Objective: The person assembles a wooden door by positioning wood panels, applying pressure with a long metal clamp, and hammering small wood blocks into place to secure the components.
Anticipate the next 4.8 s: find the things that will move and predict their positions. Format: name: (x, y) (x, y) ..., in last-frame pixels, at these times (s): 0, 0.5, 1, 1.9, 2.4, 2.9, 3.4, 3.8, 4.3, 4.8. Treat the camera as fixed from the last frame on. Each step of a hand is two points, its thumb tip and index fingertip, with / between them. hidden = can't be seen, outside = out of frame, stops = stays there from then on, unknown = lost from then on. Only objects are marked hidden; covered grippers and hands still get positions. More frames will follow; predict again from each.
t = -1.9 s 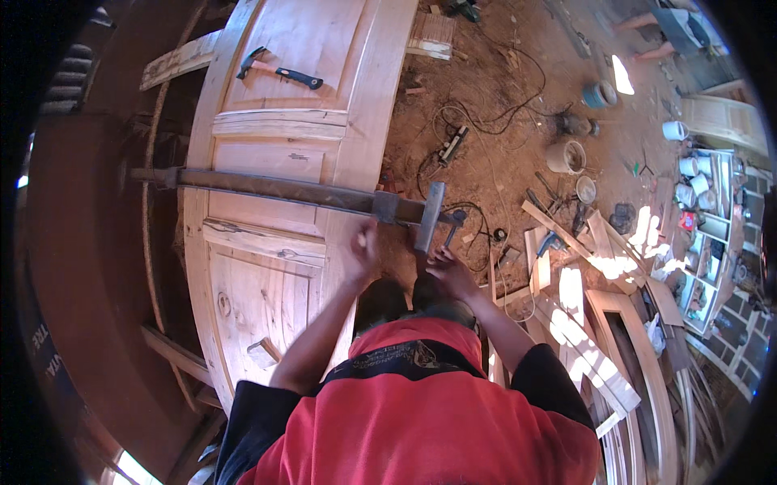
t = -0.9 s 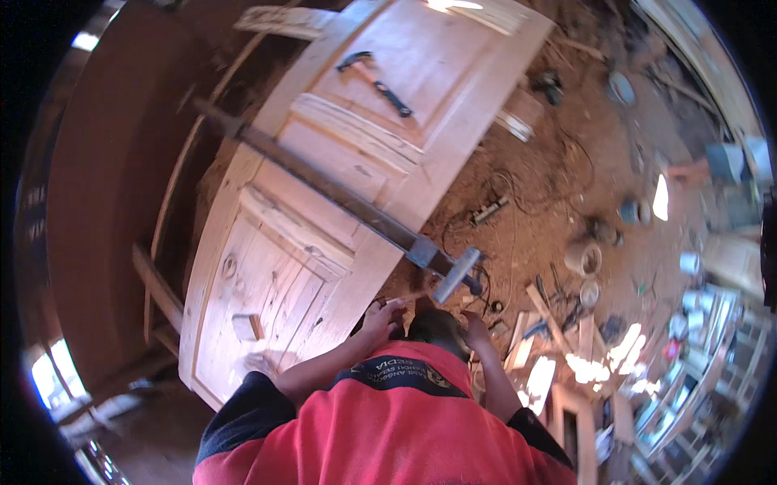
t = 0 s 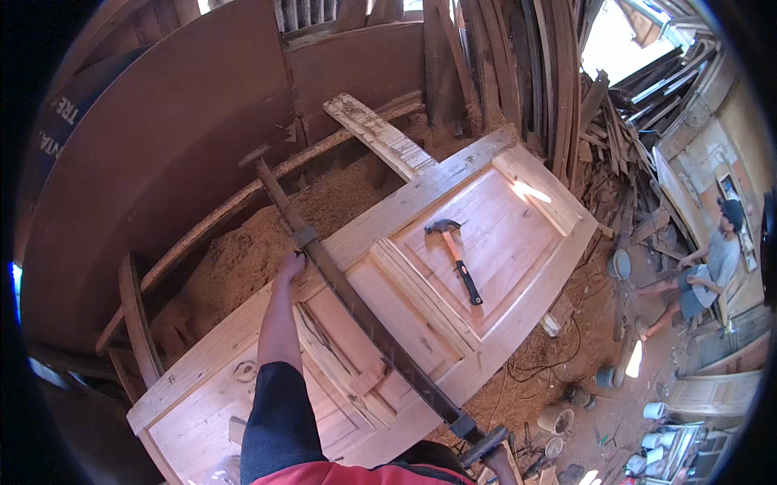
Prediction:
long metal bar clamp: (362, 315) (362, 315) (362, 315) (362, 315) (362, 315) (366, 334) (333, 373) (273, 449) (223, 464) (179, 450)
clear plastic bag: (225, 473) (225, 473) (225, 473) (227, 458) (307, 390) stops
small wood block: hidden (290, 277) (364, 376) stops
left hand: (306, 257)/(303, 259) (281, 287)/(283, 287) (312, 435)/(292, 434) (213, 454)/(211, 444) (380, 392)/(358, 377) (388, 342)/(386, 348) (368, 401)/(367, 400) outside (232, 483)/(234, 483) (168, 449)/(172, 451)
right hand: (474, 459)/(484, 443) (475, 453)/(485, 446) (472, 438)/(478, 428) (484, 427)/(485, 416) (480, 443)/(482, 433) (462, 471)/(469, 465) (471, 476)/(476, 472) outside outside outside

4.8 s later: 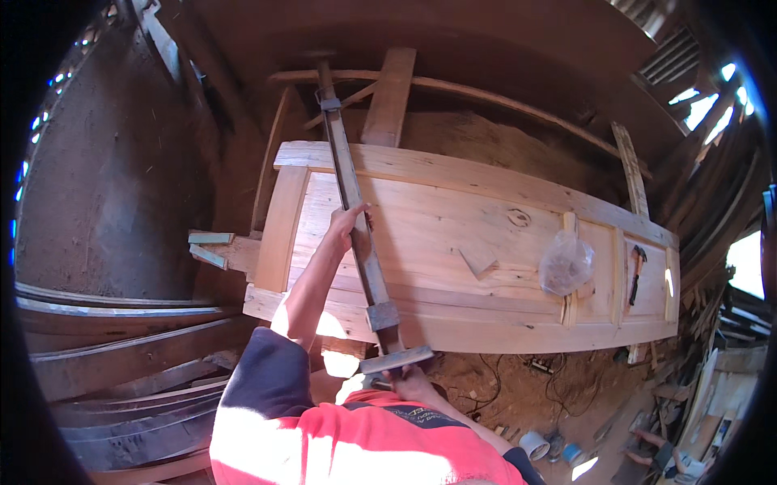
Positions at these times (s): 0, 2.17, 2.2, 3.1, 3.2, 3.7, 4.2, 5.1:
long metal bar clamp: (356, 218) (302, 228) (299, 233) (305, 234) (316, 226) (304, 222) (310, 237) (310, 237)
small wood block: (585, 294) (585, 294) (585, 294) (585, 294) (585, 294) (585, 294) (585, 294) (523, 295)
small wood block: (587, 287) (587, 287) (587, 287) (587, 287) (587, 287) (587, 287) (587, 287) (529, 282)
left hand: (370, 207)/(367, 212) (298, 340)/(274, 331) (300, 348)/(275, 338) (303, 360)/(281, 347) (302, 356)/(281, 341) (297, 351)/(273, 336) (348, 377)/(331, 364) (398, 362)/(387, 355)
right hand: (381, 374)/(387, 369) (375, 272)/(372, 263) (366, 267)/(361, 254) (448, 254)/(451, 242) (488, 257)/(496, 247) (475, 261)/(497, 250) (531, 308)/(537, 302) (584, 288)/(596, 273)

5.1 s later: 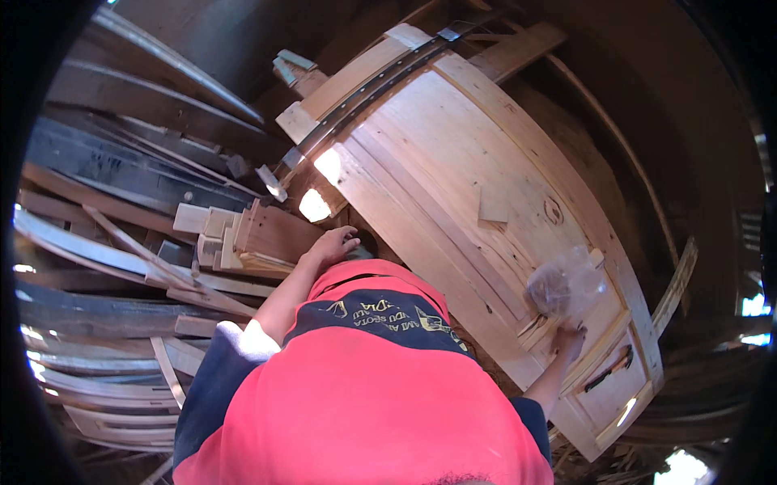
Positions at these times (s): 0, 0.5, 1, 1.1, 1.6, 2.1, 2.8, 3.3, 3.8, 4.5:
long metal bar clamp: (364, 95) (364, 95) (364, 95) (364, 95) (364, 95) (396, 80) (388, 73) (351, 95) (367, 122) (347, 112)
small wood block: (505, 273) (467, 238) (392, 165) (369, 161) (383, 163) (397, 165) stops
small wood block: (519, 265) (483, 225) (396, 147) (386, 130) (345, 68) (426, 33) (381, 24) (364, 133) (383, 162) (361, 197)
left hand: (357, 242)/(353, 231) (320, 232)/(319, 229) (323, 190)/(329, 185) (328, 174)/(332, 164) (351, 68)/(353, 77) (415, 35)/(420, 34) (375, 32)/(377, 28) (352, 132)/(353, 118) (280, 228)/(276, 219) (238, 213)/(252, 202)
right hand: (561, 329)/(582, 326) (453, 243)/(484, 228) (391, 153)/(416, 151) (362, 163)/(381, 157) (378, 79)/(391, 74) (380, 78)/(419, 76) (384, 76)/(422, 69) (390, 134)/(392, 137) (403, 152)/(407, 152) (379, 185)/(387, 184)

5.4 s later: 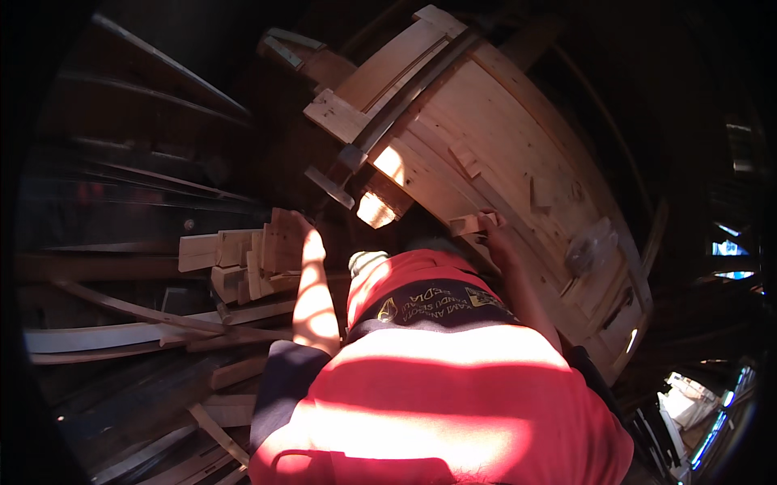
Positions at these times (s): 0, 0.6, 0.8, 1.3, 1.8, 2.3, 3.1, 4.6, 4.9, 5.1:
long metal bar clamp: (401, 99) (406, 92) (413, 96) (411, 98) (409, 98) (425, 81) (448, 57) (456, 50) stops
small wood block: (467, 224) (485, 239) (487, 242) (468, 220) (475, 216) (430, 172) (448, 12) (454, 26) stops
left hand: (286, 222)/(296, 211) (317, 223)/(308, 206) (352, 243)/(352, 240) (251, 194)/(261, 188) (314, 228)/(340, 234) (300, 113)/(294, 104) (440, 6)/(438, 7) (459, 28)/(456, 32) stops
right hand: (485, 217)/(484, 214) (498, 231)/(498, 229) (499, 233)/(498, 232) (478, 210)/(478, 208) (487, 208)/(487, 206) (444, 166)/(440, 159) (429, 58)/(466, 55) stops

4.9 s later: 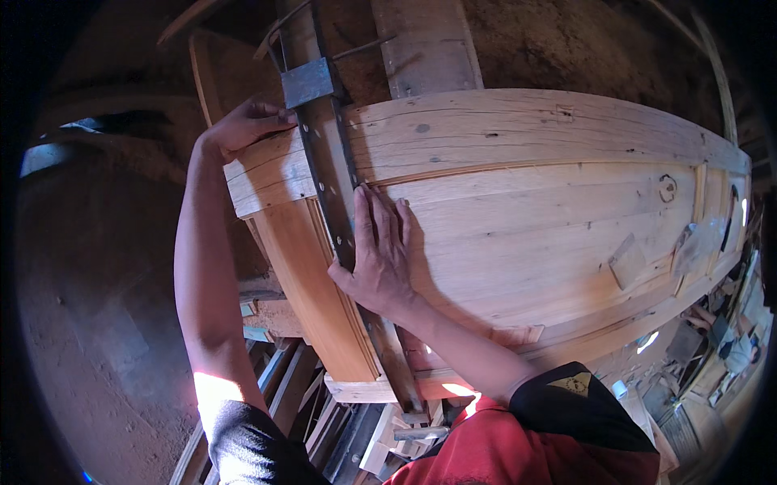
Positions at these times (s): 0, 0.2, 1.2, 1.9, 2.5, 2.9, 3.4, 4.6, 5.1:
long metal bar clamp: (344, 218) (341, 217) (342, 222) (343, 225) (374, 289) (382, 307) (379, 304) (390, 320) (390, 320)
small wood block: (520, 335) (520, 335) (520, 335) (520, 335) (520, 335) (509, 324) (524, 344) (361, 418) (391, 381)
left hand: (296, 124)/(293, 130) (289, 121)/(288, 130) (295, 121)/(294, 125) (295, 124)/(293, 125) (428, 380)/(385, 377) (421, 381)/(383, 380) (418, 382)/(383, 380) (360, 413)/(343, 403) (394, 378)/(379, 363)
right hand: (341, 257)/(366, 189) (341, 261)/(364, 190) (339, 266)/(365, 192) (341, 275)/(369, 207) (459, 335)/(463, 303) (515, 323)/(521, 299) (517, 338)/(522, 309) (383, 412)/(366, 389) (434, 384)/(422, 375)

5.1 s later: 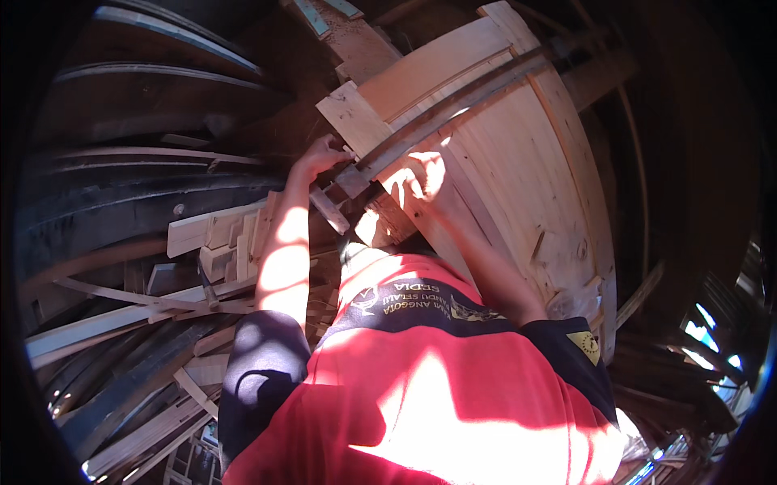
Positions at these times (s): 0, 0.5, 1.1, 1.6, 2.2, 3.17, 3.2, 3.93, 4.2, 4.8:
right hand: (408, 173)/(414, 157) (375, 195)/(393, 167) (376, 191)/(395, 164) (380, 182)/(399, 155) stops

